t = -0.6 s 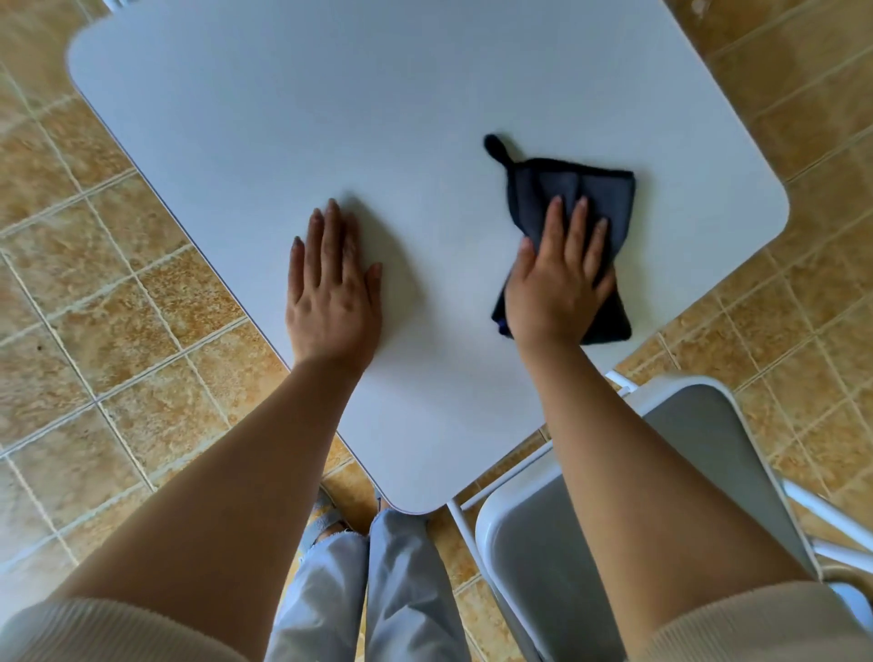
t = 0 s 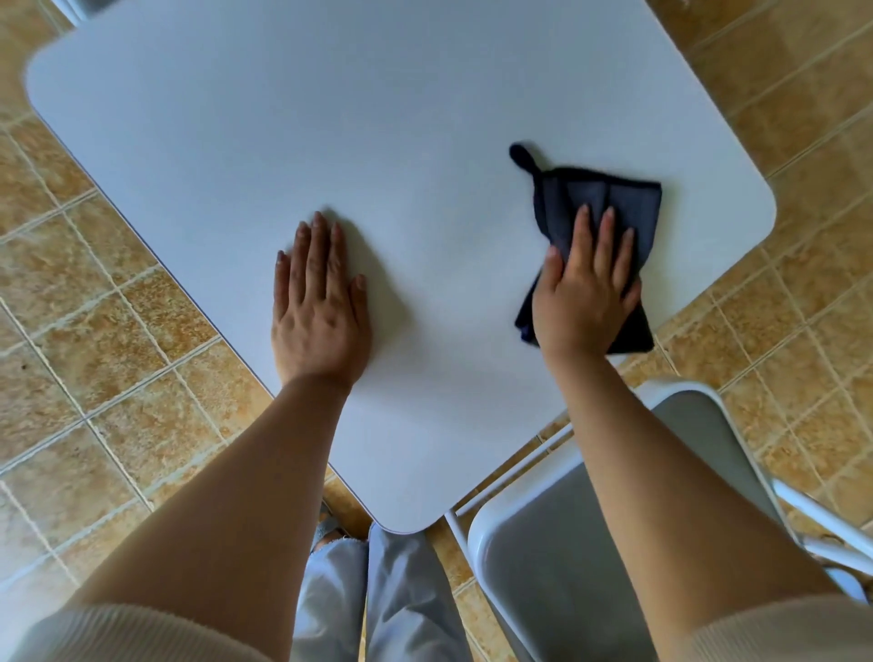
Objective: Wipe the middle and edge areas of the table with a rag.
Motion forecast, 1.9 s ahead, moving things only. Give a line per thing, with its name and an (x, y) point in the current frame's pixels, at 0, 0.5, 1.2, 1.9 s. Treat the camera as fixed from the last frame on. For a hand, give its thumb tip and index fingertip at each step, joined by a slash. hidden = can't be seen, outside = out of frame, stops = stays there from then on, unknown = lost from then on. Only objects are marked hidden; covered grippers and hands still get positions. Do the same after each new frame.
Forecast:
dark gray rag with hanging loop: (593, 257) (541, 288) (382, 290) (358, 417)
left hand: (346, 274)/(319, 225) (343, 273)/(319, 225) (275, 315)/(245, 265) (321, 432)/(295, 372)
right hand: (557, 251)/(586, 216) (512, 288)/(527, 248) (345, 303)/(359, 256) (380, 429)/(406, 371)

